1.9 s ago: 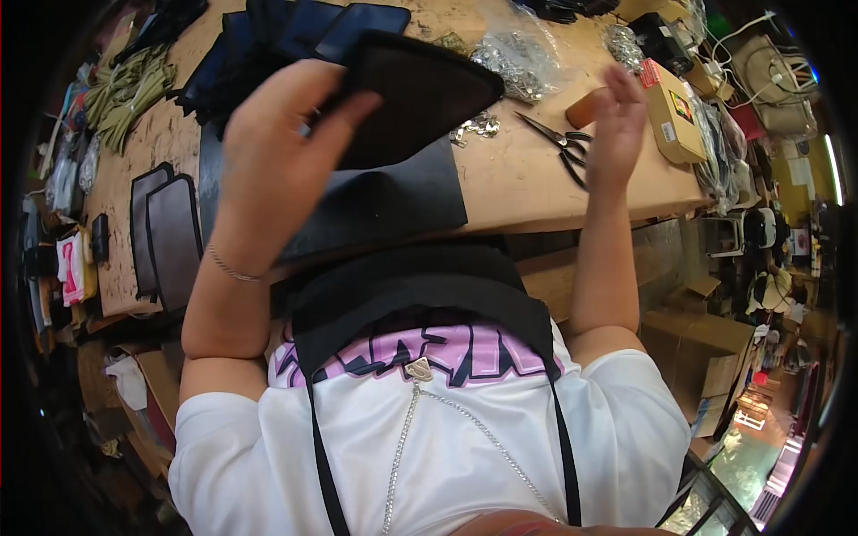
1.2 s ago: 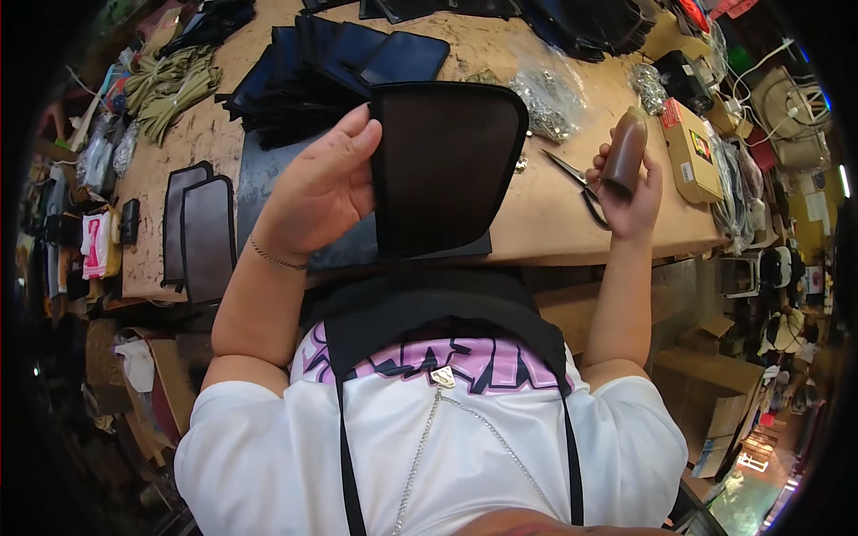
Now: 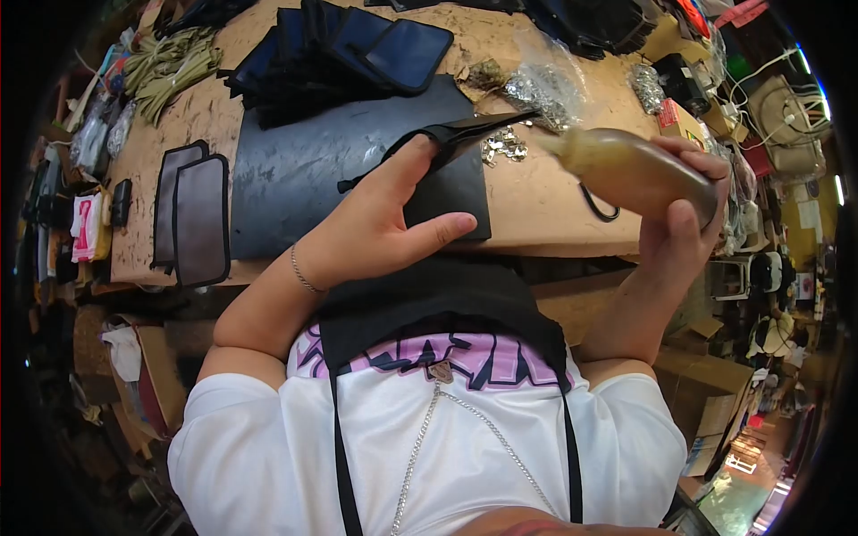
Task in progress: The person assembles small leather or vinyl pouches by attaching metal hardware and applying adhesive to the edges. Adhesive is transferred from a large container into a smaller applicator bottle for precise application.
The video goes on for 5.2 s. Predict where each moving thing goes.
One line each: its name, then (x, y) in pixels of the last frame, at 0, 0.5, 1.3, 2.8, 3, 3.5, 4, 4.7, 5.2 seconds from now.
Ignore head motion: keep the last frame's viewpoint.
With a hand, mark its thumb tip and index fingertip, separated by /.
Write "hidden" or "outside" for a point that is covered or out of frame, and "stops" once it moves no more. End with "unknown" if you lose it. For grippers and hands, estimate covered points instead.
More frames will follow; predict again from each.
brown leather pouch with black trim: (449, 138) (444, 136) (425, 121) (408, 119) (410, 119) (443, 144) (456, 171) (462, 174) (468, 155)
amber glue squeeze bottle: (630, 172) (589, 163) (565, 158) (532, 164) (541, 152) (584, 115) (541, 116) (535, 108) (643, 121)
left hand: (470, 227)/(463, 142) (467, 222)/(454, 152) (452, 205)/(437, 135) (443, 198)/(423, 127) (443, 199)/(422, 126) (420, 158)/(423, 97) (435, 170)/(441, 107) (447, 177)/(451, 111) (467, 104)/(470, 96)
right hand: (677, 202)/(691, 149) (618, 185)/(651, 141) (581, 184)/(631, 140) (537, 198)/(603, 147) (553, 184)/(615, 140) (604, 155)/(645, 114) (543, 146)/(585, 93) (537, 133)/(575, 78) (653, 120)/(662, 134)

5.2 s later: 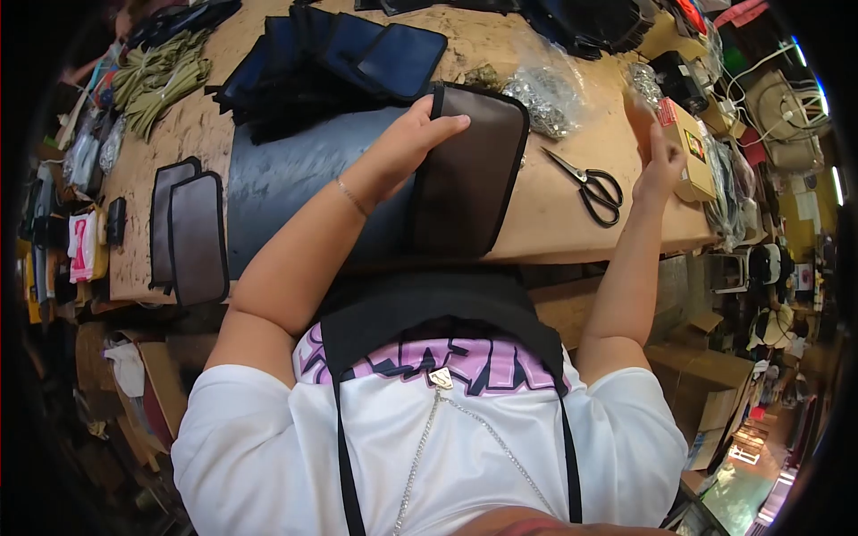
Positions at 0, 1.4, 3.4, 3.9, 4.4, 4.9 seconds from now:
brown leather pouch with black trim: (466, 172) (467, 124) (467, 146) (466, 144) stops
amber glue squeeze bottle: (643, 127) hidden hidden hidden (626, 159) (626, 159)
small stack of dark pouches: (563, 27) outside outside hidden hidden hidden
left hand: (464, 119)/(468, 109) (437, 94)/(450, 94) (448, 99)/(456, 101) unknown
right hand: (654, 126)/(662, 140) (576, 12)/(567, 15) unknown

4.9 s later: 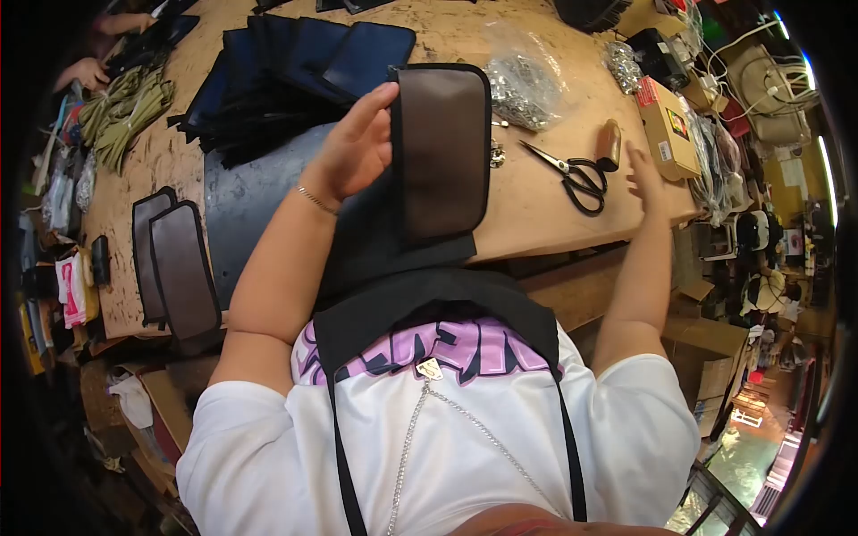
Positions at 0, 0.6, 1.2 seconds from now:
brown leather pouch with black trim: (441, 150) (422, 177) (423, 189)
amber glue squeeze bottle: (609, 145) (647, 108) (554, 93)
left hand: (388, 87)/(429, 91) (367, 159)/(395, 110) (389, 202)/(397, 123)
right hand: (627, 141)/(637, 152) (657, 136)/(660, 111) (617, 123)/(592, 57)

